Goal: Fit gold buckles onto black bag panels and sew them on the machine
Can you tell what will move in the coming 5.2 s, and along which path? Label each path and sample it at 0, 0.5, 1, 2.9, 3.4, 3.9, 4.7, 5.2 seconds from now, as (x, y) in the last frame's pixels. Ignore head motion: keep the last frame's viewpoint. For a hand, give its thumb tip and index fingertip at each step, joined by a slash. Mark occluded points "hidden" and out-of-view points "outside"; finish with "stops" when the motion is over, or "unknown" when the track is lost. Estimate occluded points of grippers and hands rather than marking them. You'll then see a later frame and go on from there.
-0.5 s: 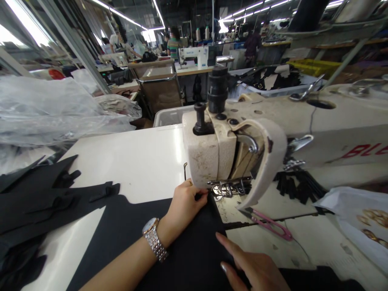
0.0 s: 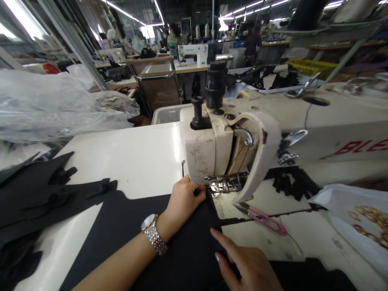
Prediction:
black bag panel: (145, 247) (146, 248) (145, 247) (121, 281) (19, 281) outside hidden hidden
left hand: (201, 190)/(204, 192) (202, 191)/(204, 195) (202, 191)/(205, 191) (187, 211)/(191, 214) unknown
right hand: (221, 253)/(211, 231) (223, 255)/(218, 239) (221, 256)/(216, 236) unknown

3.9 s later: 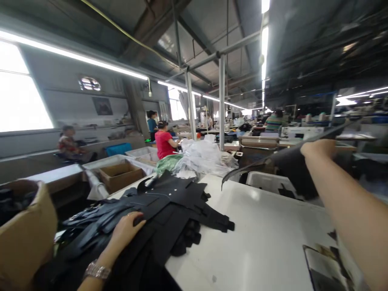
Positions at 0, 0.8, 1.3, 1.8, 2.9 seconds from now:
black bag panel: (191, 232) (157, 216) (192, 203) stops
black bag panel: hidden hidden (204, 263) outside outside

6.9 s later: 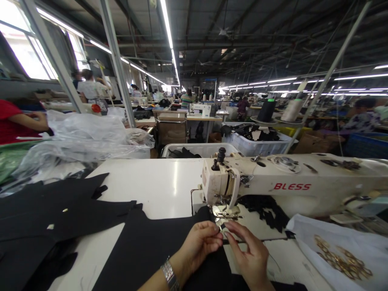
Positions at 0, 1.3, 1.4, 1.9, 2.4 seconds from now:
small black strap: (223, 228) (224, 238) (224, 237) (221, 228) (222, 234)
left hand: (220, 228)/(217, 231) (225, 240)/(219, 236) (225, 239)/(220, 235) (221, 229)/(214, 228) (224, 235)/(220, 226)
right hand: (230, 234)/(229, 225) (224, 232)/(226, 237) (225, 230)/(226, 236) (224, 233)/(222, 230) (224, 233)/(222, 238)

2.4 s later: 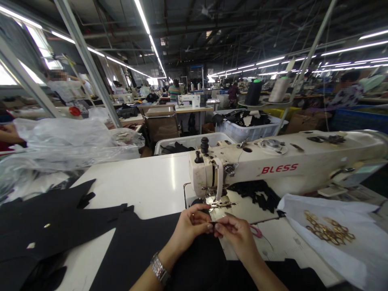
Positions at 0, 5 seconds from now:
black bag panel: (155, 253) (169, 240)
small black strap: (213, 226) (204, 201)
left hand: (214, 226)/(210, 217) (202, 204)/(204, 206)

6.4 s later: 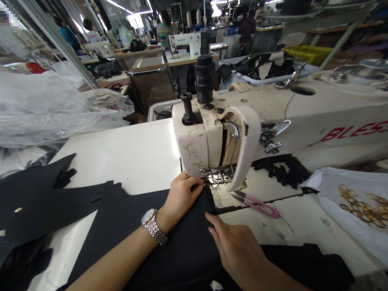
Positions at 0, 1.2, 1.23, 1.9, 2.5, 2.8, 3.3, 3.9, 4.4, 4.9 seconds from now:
black bag panel: (152, 236) (152, 241) (152, 242) (153, 243) (151, 242) (151, 240) (150, 241) (150, 238) (149, 241) (147, 243)

